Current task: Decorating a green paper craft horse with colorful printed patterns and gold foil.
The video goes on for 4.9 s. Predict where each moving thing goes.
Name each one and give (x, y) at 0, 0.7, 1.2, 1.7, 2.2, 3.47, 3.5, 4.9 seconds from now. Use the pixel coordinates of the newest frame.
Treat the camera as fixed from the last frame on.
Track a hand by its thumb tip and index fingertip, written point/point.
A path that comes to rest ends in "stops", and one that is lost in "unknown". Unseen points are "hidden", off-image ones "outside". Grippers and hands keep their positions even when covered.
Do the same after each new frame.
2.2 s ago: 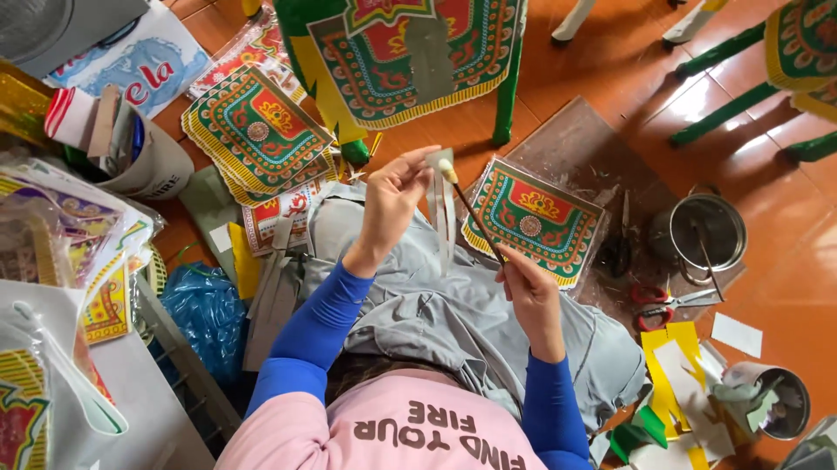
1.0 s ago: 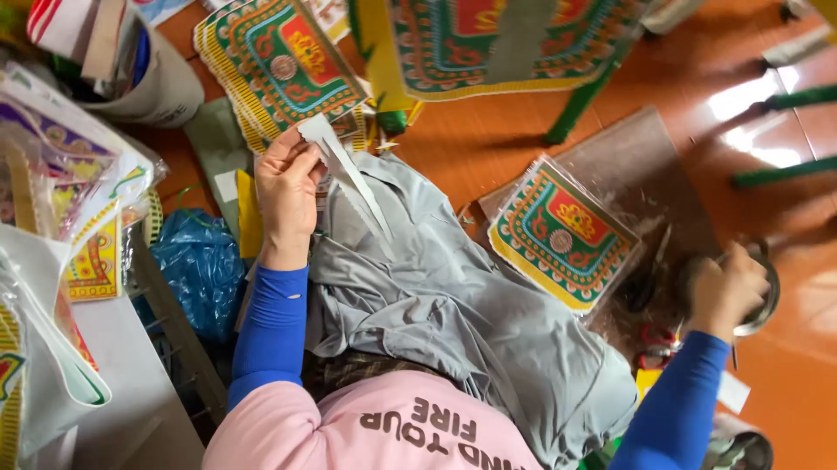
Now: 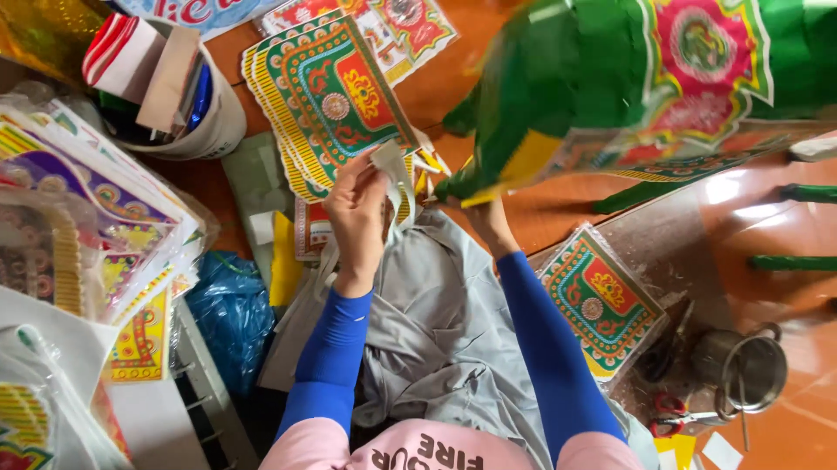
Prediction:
green paper horse: (647, 85) (765, 147) (789, 159) (767, 163) (748, 169) (645, 93) (647, 89) (622, 67)
fringed paper tail strip: (394, 180) (580, 193) (610, 199) (579, 219) (563, 222) hidden hidden hidden
left hand: (383, 175)/(379, 150) (639, 221)/(668, 192) (699, 282)/(682, 211) (696, 293)/(705, 213) (659, 267)/(670, 200) (465, 202)/(462, 176) (459, 191)/(459, 166) (479, 203)/(474, 158)
right hand: (451, 199)/(460, 179) (532, 282)/(533, 261) (612, 273)/(608, 221) (562, 273)/(565, 234) (567, 269)/(563, 228) (658, 185)/(683, 158) (652, 187)/(675, 160) (574, 240)/(609, 224)

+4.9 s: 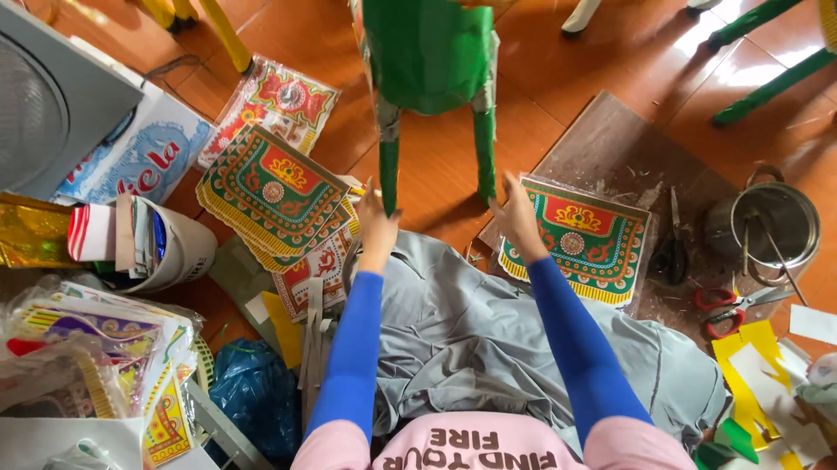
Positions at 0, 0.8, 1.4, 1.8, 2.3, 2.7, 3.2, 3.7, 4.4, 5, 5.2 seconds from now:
green paper horse: (429, 55) outside outside (419, 3) (418, 7) outside outside outside outside outside outside
left hand: (398, 210)/(369, 180) (394, 60)/(358, 25) (385, 33)/outside outside outside (456, 7)/outside outside outside outside (434, 10)/outside (373, 16)/outside
right hand: (491, 197)/(508, 168) (451, 46)/outside (460, 66)/(470, 23) outside outside outside outside outside outside outside outside

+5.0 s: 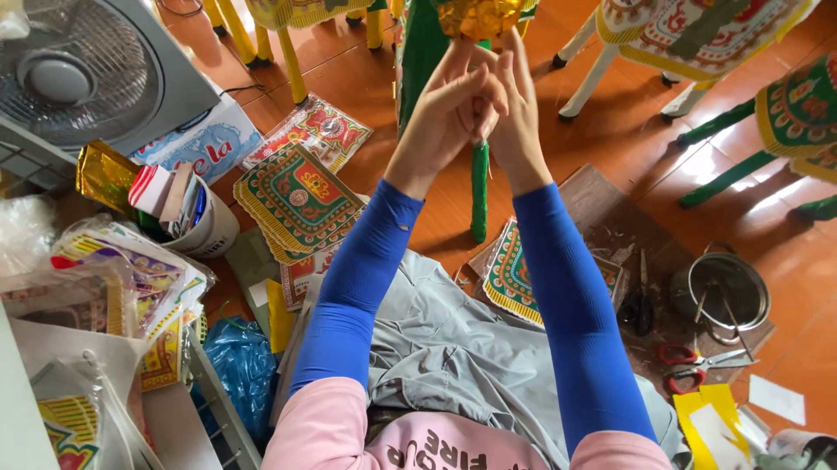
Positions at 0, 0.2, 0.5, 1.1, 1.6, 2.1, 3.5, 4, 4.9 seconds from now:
green paper horse: (442, 46) (457, 45) (473, 37) (474, 45) (475, 51) (474, 49) (453, 66) (449, 69) (411, 156)
left hand: (474, 68)/(490, 39) (433, 71)/(448, 48) (396, 29)/outside (396, 14)/outside (397, 13)/outside (406, 9)/outside (439, 6)/outside outside (473, 274)/(478, 278)
right hand: (511, 58)/(504, 26) (509, 70)/(504, 49) (480, 64)/(500, 16) (471, 43)/(466, 19) (464, 44)/(456, 37) (472, 41)/(460, 39) (511, 269)/(497, 256) (540, 308)/(531, 301) (677, 409)/(667, 414)

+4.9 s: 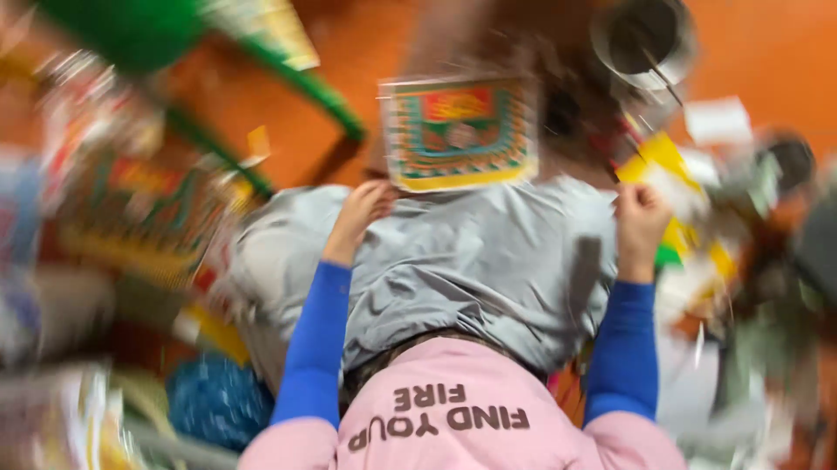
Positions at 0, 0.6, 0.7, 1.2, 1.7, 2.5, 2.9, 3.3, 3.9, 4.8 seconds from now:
glue brush: (607, 71) (607, 71) (607, 71) (607, 71) (607, 71) (607, 71) (620, 48) (603, 89) (502, 131) (381, 140)
curved printed paper panel with white back: hidden (729, 352) (729, 352) (717, 350) (680, 345) (452, 163) (448, 153) (447, 153) (438, 145) (435, 138)
left hand: (379, 187)/(388, 186) (357, 212)/(363, 211) (354, 214)/(360, 212) (355, 213)/(360, 211) (352, 209)/(357, 205) (399, 198)/(396, 178) (398, 189)/(401, 178) (398, 192)/(398, 173) (406, 189)/(403, 166) (405, 186)/(394, 164)
right hand: (623, 185)/(617, 195) (677, 291)/(670, 296) (680, 305)/(676, 308) (643, 335)/(667, 338) (654, 347)/(653, 356) (567, 93)/(566, 96) (616, 108)/(622, 90) (602, 118)/(591, 114) (532, 162)/(522, 153) (433, 173)/(411, 158)

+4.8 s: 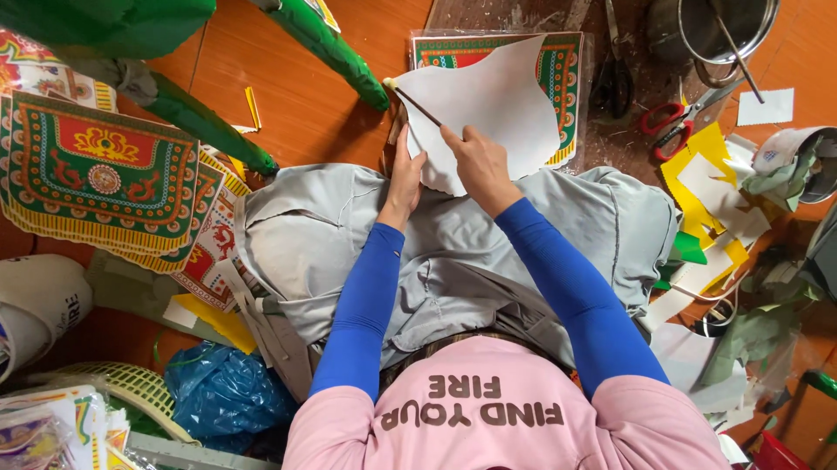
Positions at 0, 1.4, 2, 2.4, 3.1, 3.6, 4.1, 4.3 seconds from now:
glue brush: (421, 110) (586, 115) (690, 91) (683, 39) stops
curved printed paper panel with white back: (481, 111) (477, 123) (496, 120) (509, 134) (454, 136) (394, 173) (178, 76) (149, 33)
left hand: (426, 152)/(413, 121) (390, 134)/(415, 117) (439, 156)/(430, 125) (472, 162)/(465, 124) (410, 109)/(413, 85) (231, 114)/(266, 116) outside outside
right hand: (466, 148)/(444, 125) (597, 160)/(586, 148) (709, 99)/(699, 88) (502, 92)/(497, 85) (463, 198)/(456, 187) (435, 82)/(431, 105) outside outside

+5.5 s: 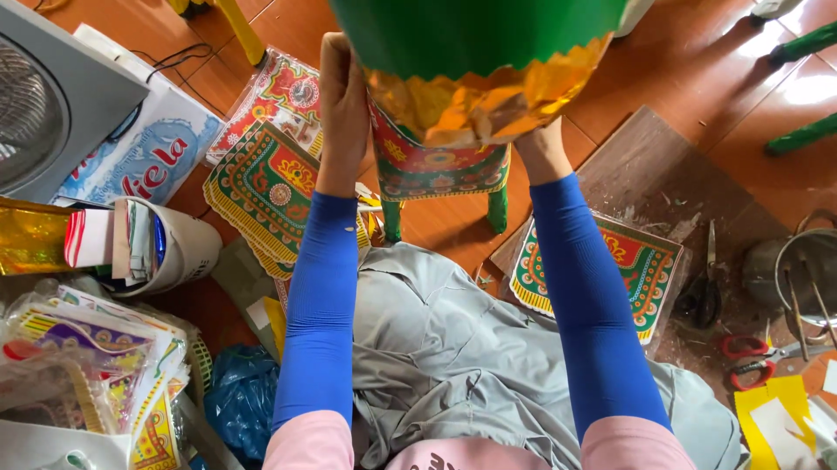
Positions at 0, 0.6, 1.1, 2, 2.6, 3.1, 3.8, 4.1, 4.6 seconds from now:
green paper horse: (451, 85) (398, 83) (412, 78) (445, 93) (516, 70) (527, 66) (510, 88) (481, 101) (442, 85)
curved printed paper panel with white back: (441, 162) (446, 160) (432, 156) (441, 149) (495, 143) (497, 158) (501, 164) (478, 170) (453, 171)
left hand: (360, 51)/(366, 55) (328, 137)/(315, 110) (347, 150)/(370, 131) (362, 165)/(376, 151) (402, 173)/(405, 155) (406, 184)/(404, 163) (395, 219)/(387, 199) (434, 233)/(415, 207) (413, 223)/(400, 204)
right hand: (533, 82)/(526, 69) (542, 78)/(537, 55) (509, 164)/(503, 119) (520, 169)/(525, 153) (527, 240)/(532, 220) (426, 288)/(418, 273) (513, 283)/(512, 280) (516, 219)/(523, 192) (503, 219)/(508, 187)

